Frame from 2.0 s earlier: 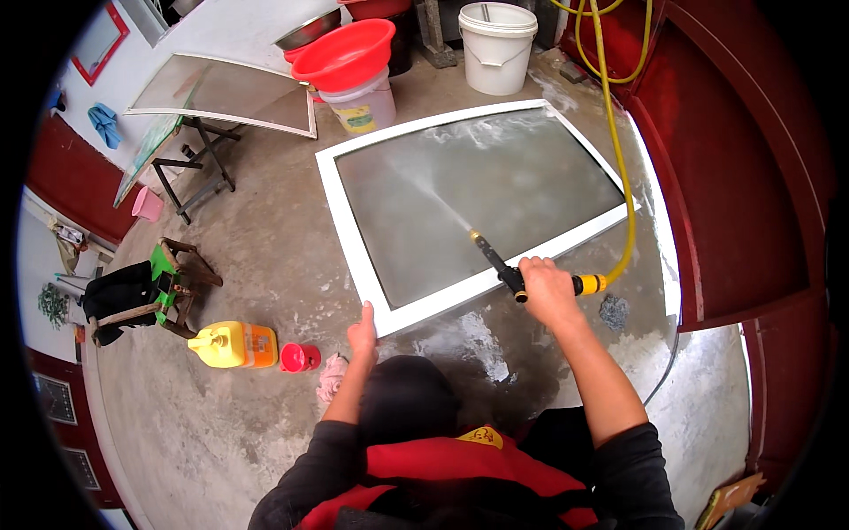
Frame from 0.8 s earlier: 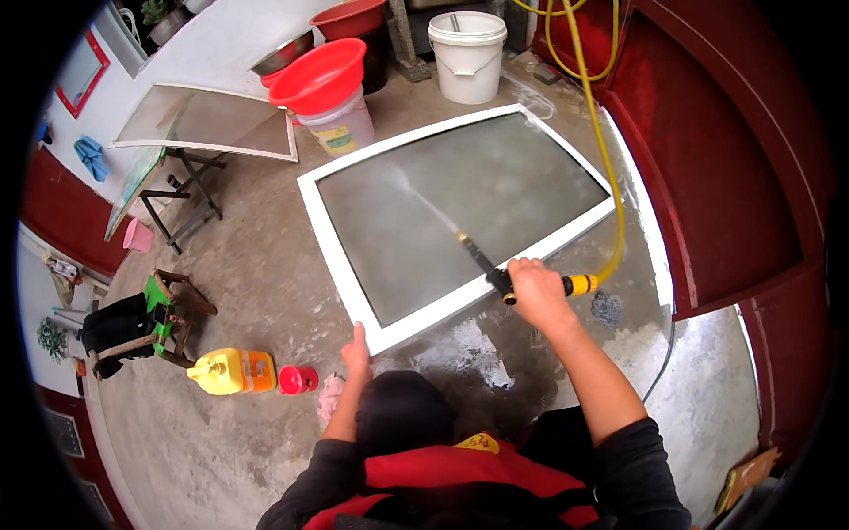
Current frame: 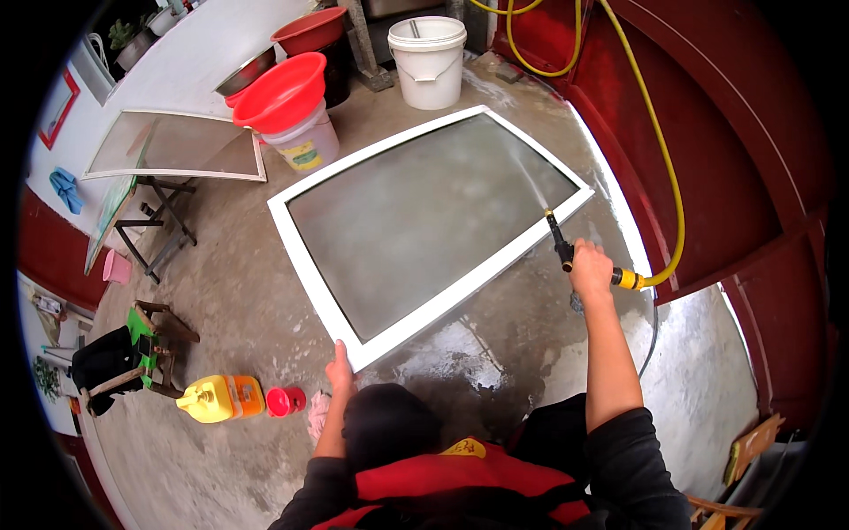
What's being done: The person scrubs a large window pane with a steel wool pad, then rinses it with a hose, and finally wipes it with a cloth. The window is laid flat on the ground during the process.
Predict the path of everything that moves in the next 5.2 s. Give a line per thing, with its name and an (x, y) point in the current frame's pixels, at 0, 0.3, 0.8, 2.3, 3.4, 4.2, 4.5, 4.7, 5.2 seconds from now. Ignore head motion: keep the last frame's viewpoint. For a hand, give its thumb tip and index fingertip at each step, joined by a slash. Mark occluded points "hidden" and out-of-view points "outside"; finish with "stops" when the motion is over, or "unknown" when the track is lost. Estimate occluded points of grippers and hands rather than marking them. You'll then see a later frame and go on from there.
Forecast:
white-framed window pane: (431, 221) (430, 221) (432, 219) (438, 228) (444, 226) (416, 231) stops
black spray nozzle on yellow hose: (565, 252) (581, 256) (555, 248) (522, 312) (603, 253) stops
steel wool pad: (577, 301) (577, 301) (577, 301) (577, 301) (577, 301) (532, 223) (554, 249) (505, 220) (265, 212)
left hand: (339, 338)/(350, 358) (339, 339)/(350, 359) (342, 341)/(351, 360) (367, 347)/(361, 367) (369, 330)/(362, 322) (375, 323)/(363, 301) (378, 329)/(366, 306) (384, 327)/(371, 305) (384, 325)/(372, 304)
right hand: (578, 263)/(580, 253) (593, 264)/(594, 258) (566, 260)/(571, 248) (537, 311)/(531, 305) (583, 306)/(593, 289) (585, 255)/(592, 245) (613, 270)/(618, 260) (589, 257)/(597, 245) (419, 253)/(408, 234)

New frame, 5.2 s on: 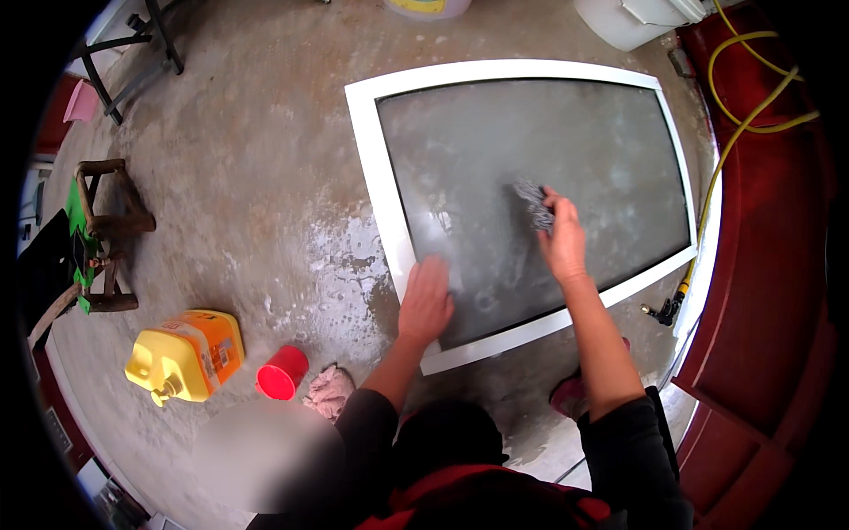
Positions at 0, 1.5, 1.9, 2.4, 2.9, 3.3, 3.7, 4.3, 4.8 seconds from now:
steel wool pad: (535, 205) (442, 141) (470, 211) (496, 219) (330, 288) (200, 358) (197, 349) stops
left hand: (449, 296)/(446, 263) (452, 303)/(447, 268) (458, 297)/(452, 261) (422, 337)/(414, 317) (229, 399)/(194, 400) (190, 383)/(155, 373) stops
right hand: (547, 233)/(549, 204) (441, 159)/(441, 131) (475, 227)/(466, 196) (495, 229)/(492, 208) (318, 270)/(305, 273) (179, 340)/(178, 346) (175, 335)/(173, 340) stops

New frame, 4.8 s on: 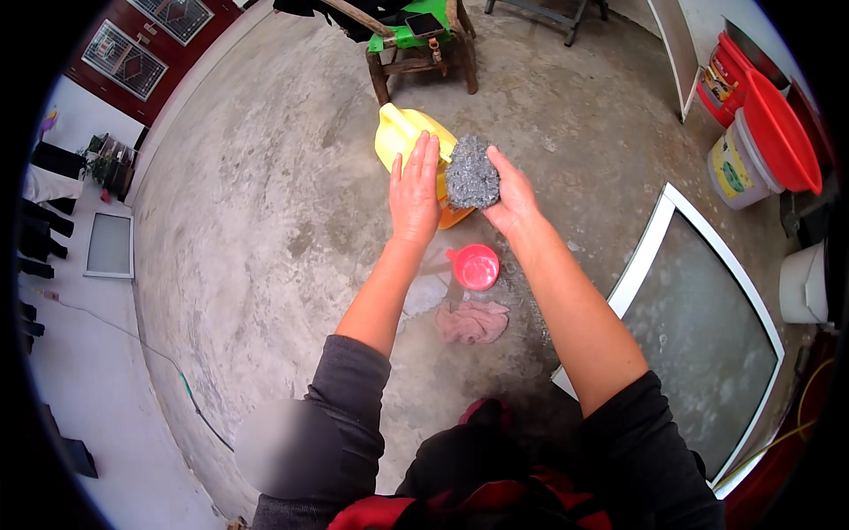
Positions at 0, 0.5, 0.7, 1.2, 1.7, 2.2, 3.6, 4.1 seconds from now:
steel wool pad: (472, 174) (501, 165) (614, 236) (709, 355) (732, 349) (719, 306) (672, 228) (668, 228)
pink cloth: (472, 322) (472, 322) (472, 322) (501, 317) (657, 320) (662, 293) (636, 343) (631, 344)
left hand: (427, 182)/(435, 137) (416, 178)/(423, 138) (420, 263)/(423, 229) (490, 326)/(492, 307) (653, 361)/(667, 337) (660, 327)/(669, 305) (631, 370)/(643, 350) (628, 370)/(641, 350)
right hand: (491, 145)/(473, 150) (524, 139)/(502, 141) (629, 214)/(611, 218) (713, 350)/(712, 346) (721, 342)/(728, 341) (706, 314)/(716, 302) (665, 243)/(669, 225) (663, 241)/(667, 223)

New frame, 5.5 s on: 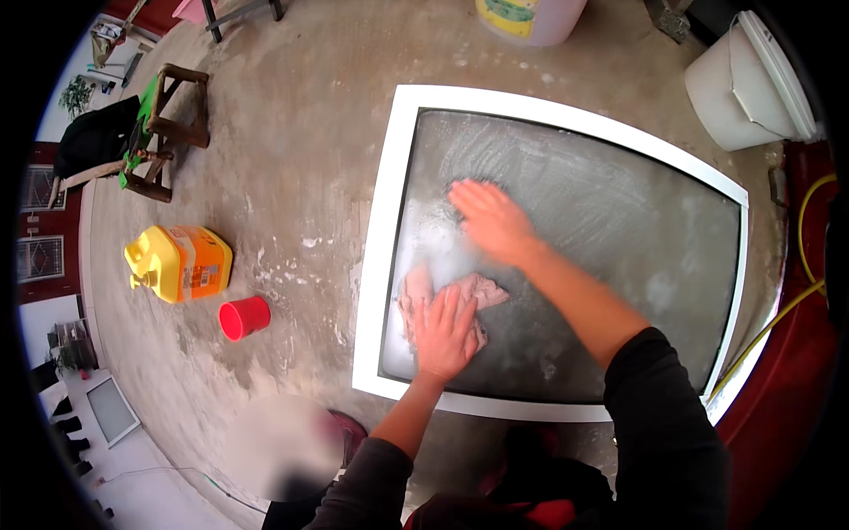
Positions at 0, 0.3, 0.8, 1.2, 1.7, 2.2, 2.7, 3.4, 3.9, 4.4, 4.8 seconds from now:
steel wool pad: (472, 196) (467, 145) (520, 140) (547, 172) (525, 182) (525, 196) (533, 202) (562, 158) (597, 164) (622, 181) (605, 309)
pink cloth: (444, 302) (454, 296) (471, 188) (481, 193) (466, 172) (466, 187) (475, 191) (503, 145) (541, 148) (570, 162) (562, 281)
left hand: (468, 330)/(471, 301) (477, 326)/(480, 297) (511, 213)/(506, 183) (508, 226)/(512, 198) (486, 209)/(492, 173) (478, 232)/(486, 194) (486, 235)/(496, 198) (528, 194)/(528, 159) (563, 191)/(562, 158) (584, 209)/(588, 174) (567, 321)/(585, 289)
right hand: (462, 219)/(454, 192) (458, 167)/(457, 139) (504, 162)/(506, 137) (527, 194)/(529, 165) (509, 204)/(511, 173) (502, 220)/(506, 189) (511, 226)/(513, 195) (540, 184)/(548, 157) (574, 186)/(584, 160) (599, 201)/(609, 175) (587, 315)/(599, 286)

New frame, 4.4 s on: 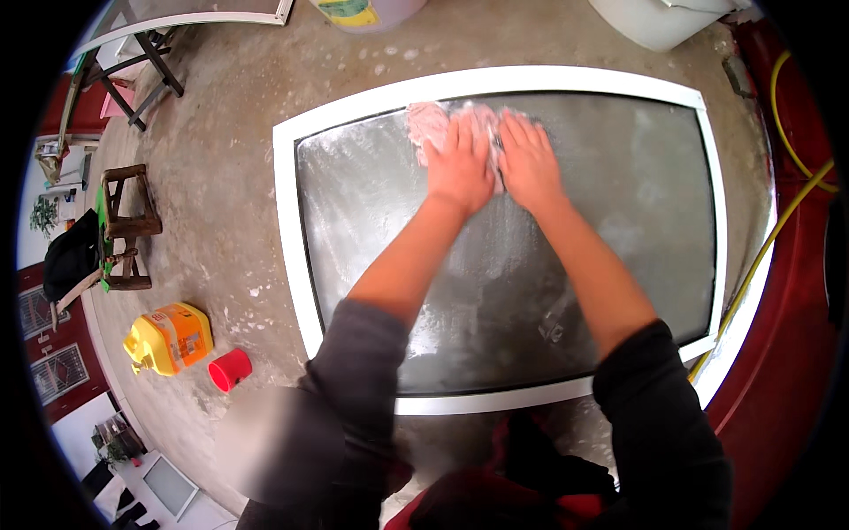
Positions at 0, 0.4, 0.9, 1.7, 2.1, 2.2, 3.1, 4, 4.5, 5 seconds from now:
steel wool pad: (517, 132) (543, 276) (518, 273) (417, 303) (437, 351) (436, 351) (555, 286) (603, 291) (623, 309) (645, 316)
pink cloth: (451, 136) (483, 262) (453, 269) (373, 322) (373, 364) (377, 364) (485, 268) (548, 261) (577, 281) (605, 288)
left hand: (483, 179)/(477, 141) (502, 302)/(511, 263) (477, 309)/(479, 273) (398, 357)/(394, 329) (411, 383)/(396, 356) (421, 382)/(406, 354) (505, 311)/(515, 282) (555, 308)/(570, 284) (579, 326)/(599, 301) (602, 329)/(623, 305)
right hand: (499, 165)/(500, 133) (526, 289)/(528, 254) (498, 298)/(496, 262) (416, 337)/(400, 308) (431, 375)/(413, 351) (436, 373)/(420, 348) (526, 307)/(539, 276) (578, 305)/(594, 277) (598, 323)/(618, 295) (624, 322)/(643, 299)

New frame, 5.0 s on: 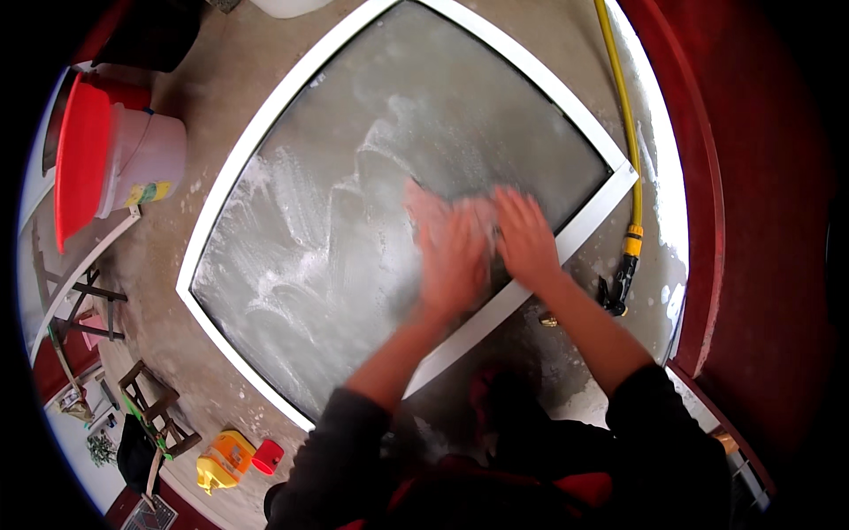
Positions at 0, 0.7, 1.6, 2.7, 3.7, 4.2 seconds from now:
steel wool pad: (516, 212) (521, 105) (639, 127) (508, 102) (457, 140) (368, 155)
pink cloth: (448, 220) (460, 115) (561, 145) (392, 200) (370, 179) (297, 210)
left hand: (479, 256)/(480, 220) (494, 157)/(492, 121) (557, 187)/(576, 163) (414, 242)/(415, 199) (396, 218)/(394, 179) (331, 241)/(320, 207)
right hand: (497, 234)/(497, 198) (515, 128)/(512, 94) (664, 127)/(652, 110) (494, 125)/(508, 93) (439, 162)/(438, 126) (361, 183)/(351, 154)

